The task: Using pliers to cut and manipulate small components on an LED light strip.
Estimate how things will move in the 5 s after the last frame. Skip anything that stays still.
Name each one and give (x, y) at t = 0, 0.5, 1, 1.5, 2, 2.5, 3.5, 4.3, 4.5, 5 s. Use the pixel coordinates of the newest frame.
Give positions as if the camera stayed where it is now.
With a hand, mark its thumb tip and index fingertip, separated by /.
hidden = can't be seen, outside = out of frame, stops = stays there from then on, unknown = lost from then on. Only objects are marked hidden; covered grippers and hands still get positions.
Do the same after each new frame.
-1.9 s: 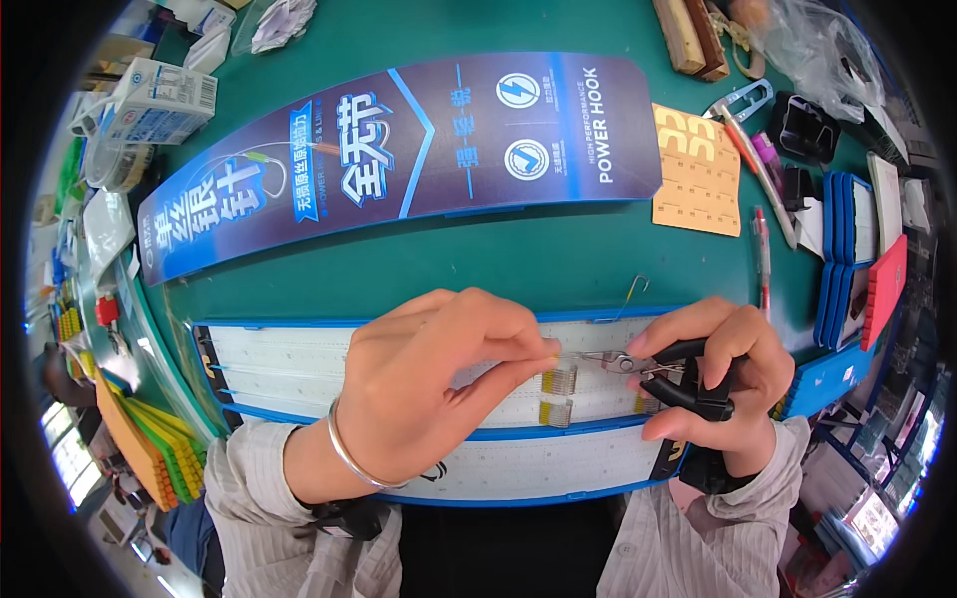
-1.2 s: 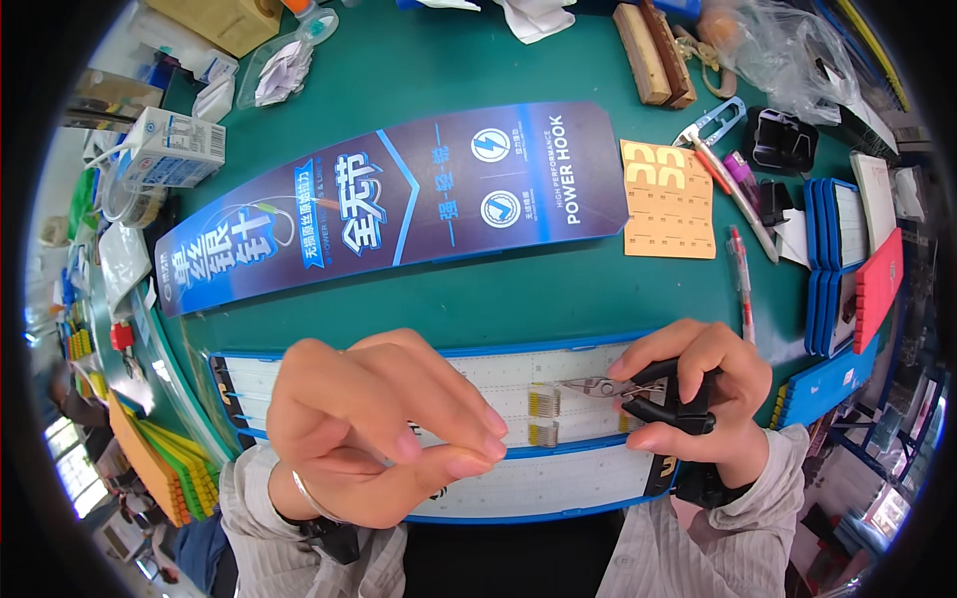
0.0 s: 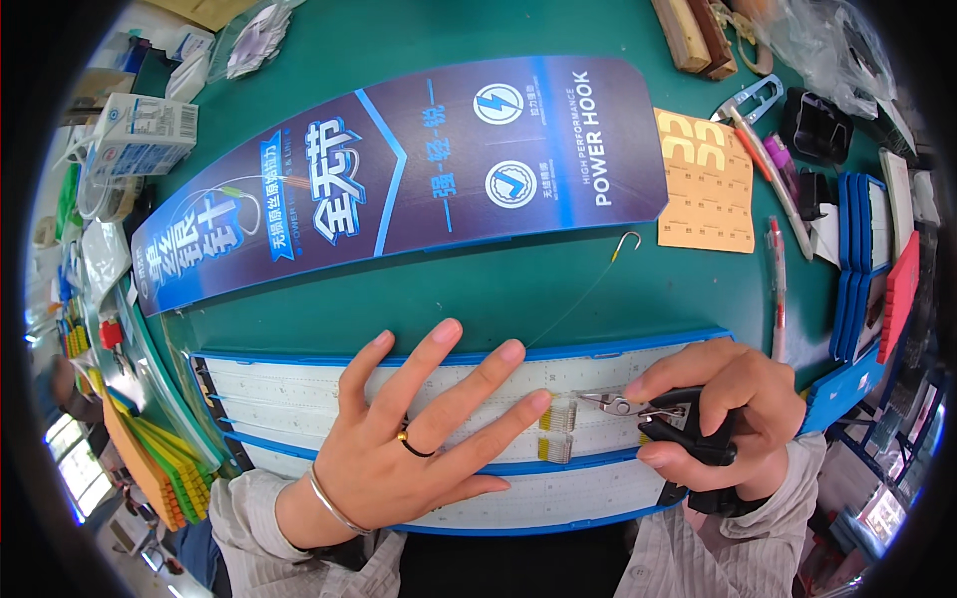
right hand: (627, 449)/(706, 422) (630, 447)/(706, 420) (627, 462)/(711, 425) (630, 474)/(715, 427) (623, 477)/(709, 433) (626, 468)/(706, 435) (625, 472)/(707, 437) (636, 439)/(708, 428) (630, 458)/(708, 436) (634, 452)/(714, 434)

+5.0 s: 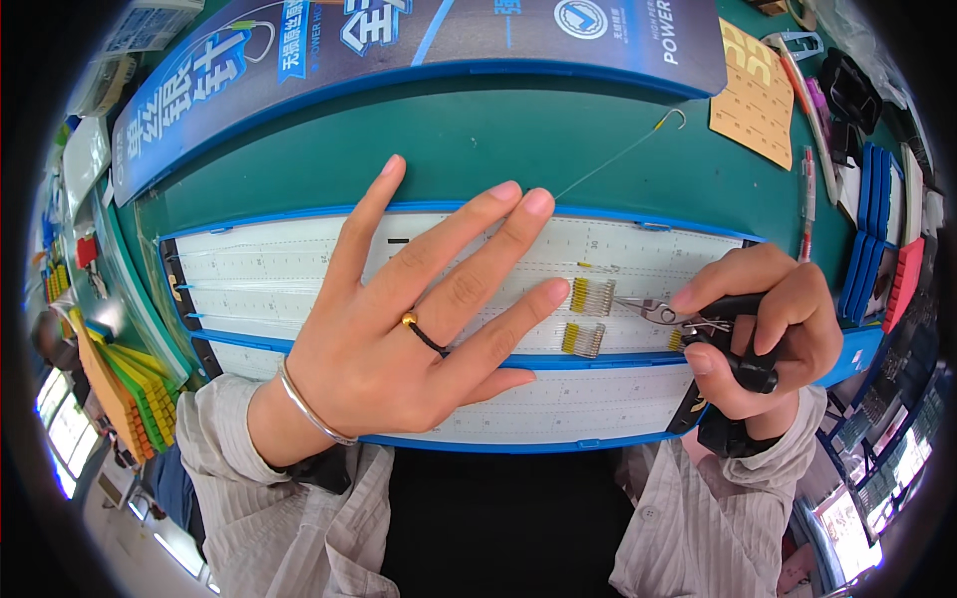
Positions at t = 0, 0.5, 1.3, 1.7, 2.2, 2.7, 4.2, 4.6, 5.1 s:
right hand: (668, 355)/(758, 339) (659, 377)/(749, 348) (668, 402)/(750, 343) (660, 392)/(749, 345) (662, 387)/(754, 339) (667, 407)/(752, 341) (671, 408)/(750, 341) (681, 401)/(753, 339) (666, 405)/(752, 342)

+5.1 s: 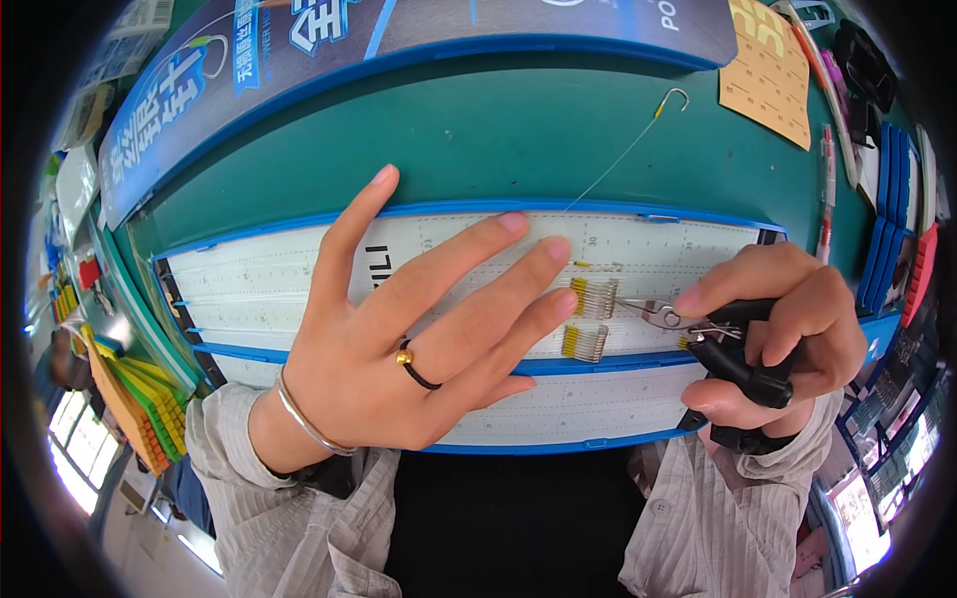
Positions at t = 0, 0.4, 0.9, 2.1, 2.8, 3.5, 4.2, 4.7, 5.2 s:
right hand: (673, 414)/(767, 346) (672, 411)/(766, 344) (680, 406)/(774, 341) (680, 394)/(765, 347) (672, 409)/(766, 350) (674, 428)/(764, 354) (679, 386)/(761, 356) (670, 402)/(758, 352) (663, 415)/(755, 357)

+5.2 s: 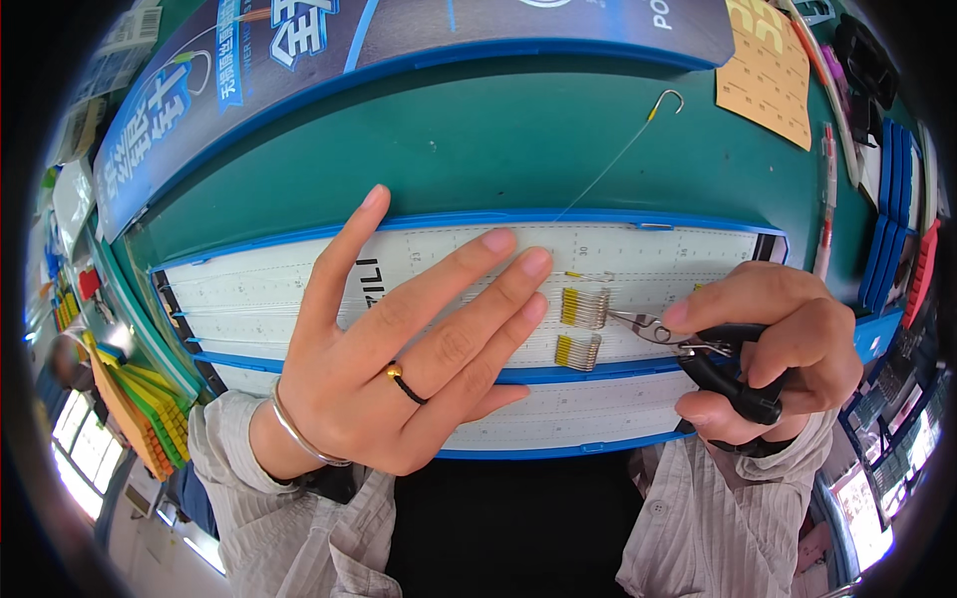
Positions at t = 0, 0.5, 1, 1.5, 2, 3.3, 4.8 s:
left hand: (516, 387)/(513, 302) (516, 385)/(509, 300) (514, 384)/(507, 299) (517, 384)/(518, 306) (518, 385)/(521, 310) (519, 386)/(522, 312) (522, 387)/(523, 333)
right hand: (656, 425)/(750, 369) (661, 412)/(756, 365) (669, 398)/(758, 360) (661, 424)/(759, 357) (676, 405)/(768, 355) (664, 406)/(758, 365) (661, 434)/(755, 373)

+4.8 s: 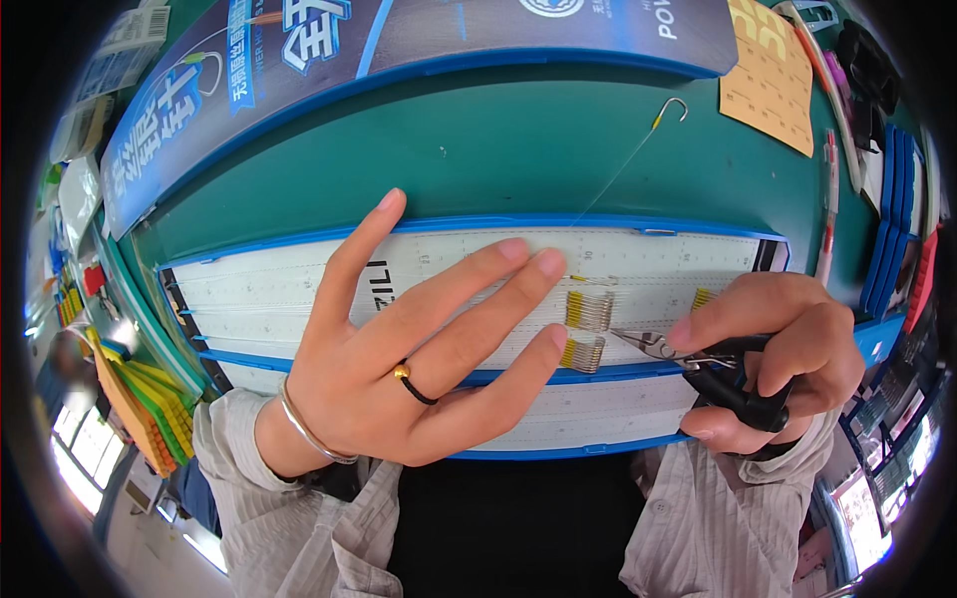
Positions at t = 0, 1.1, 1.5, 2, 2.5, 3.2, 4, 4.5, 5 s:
right hand: (664, 436)/(757, 376) (656, 440)/(751, 383) (670, 439)/(766, 366) (661, 425)/(755, 380) (670, 399)/(756, 372) (660, 442)/(759, 362) (654, 443)/(753, 369) (676, 416)/(762, 370) (680, 409)/(761, 368)

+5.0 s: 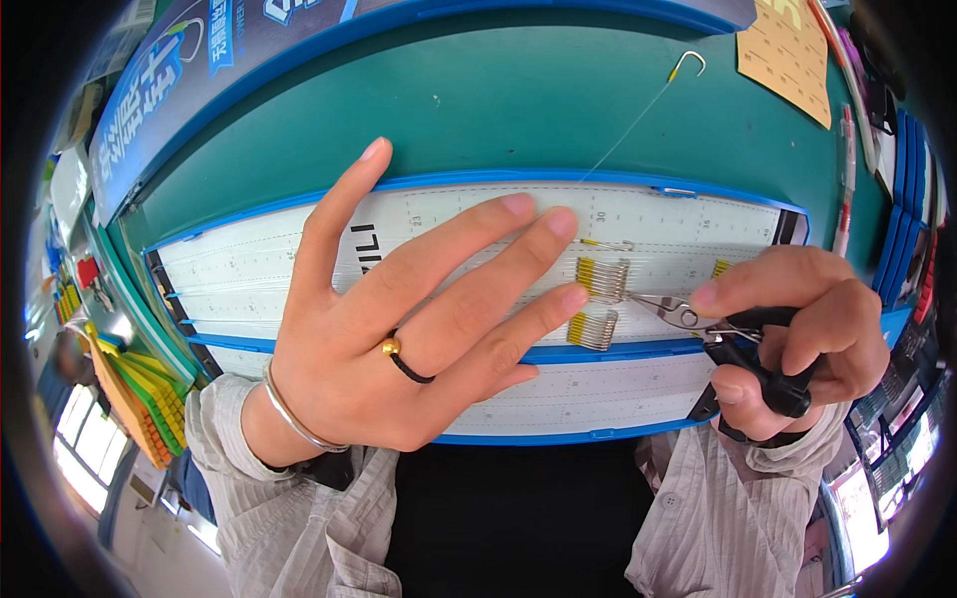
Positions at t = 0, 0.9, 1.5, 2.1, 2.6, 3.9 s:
right hand: (698, 397)/(784, 354) (681, 411)/(780, 355) (674, 439)/(782, 360) (692, 419)/(790, 355) stops

